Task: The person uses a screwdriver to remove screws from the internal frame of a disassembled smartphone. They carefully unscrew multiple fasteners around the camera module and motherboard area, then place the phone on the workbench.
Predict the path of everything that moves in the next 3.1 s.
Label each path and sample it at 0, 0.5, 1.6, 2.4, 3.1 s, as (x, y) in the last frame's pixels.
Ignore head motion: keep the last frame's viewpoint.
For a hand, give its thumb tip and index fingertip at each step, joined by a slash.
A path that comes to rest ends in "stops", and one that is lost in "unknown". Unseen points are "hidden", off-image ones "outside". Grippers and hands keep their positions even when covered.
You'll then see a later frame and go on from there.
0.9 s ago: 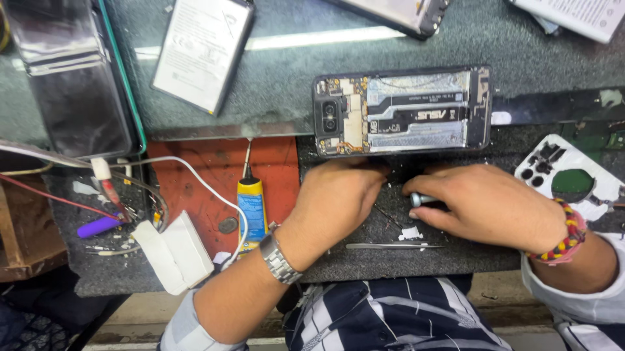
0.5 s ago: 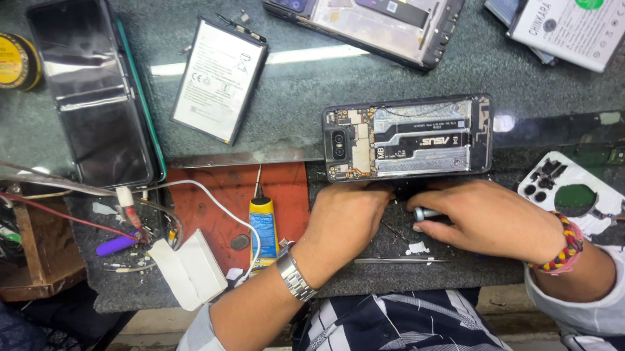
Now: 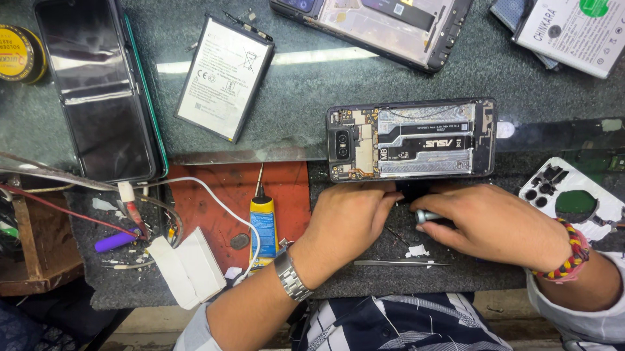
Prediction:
silver precision screwdriver: (431, 216) (433, 219) (438, 212) (438, 213) (435, 204)
left hand: (396, 200)/(389, 197) (406, 209)/(381, 208) (423, 236)/(407, 226) (87, 330)/(90, 324) (213, 277)/(232, 264)
right hand: (420, 234)/(411, 208) (423, 234)/(417, 208) (426, 231)/(421, 195) (424, 231)/(416, 199) (420, 222)/(415, 194)

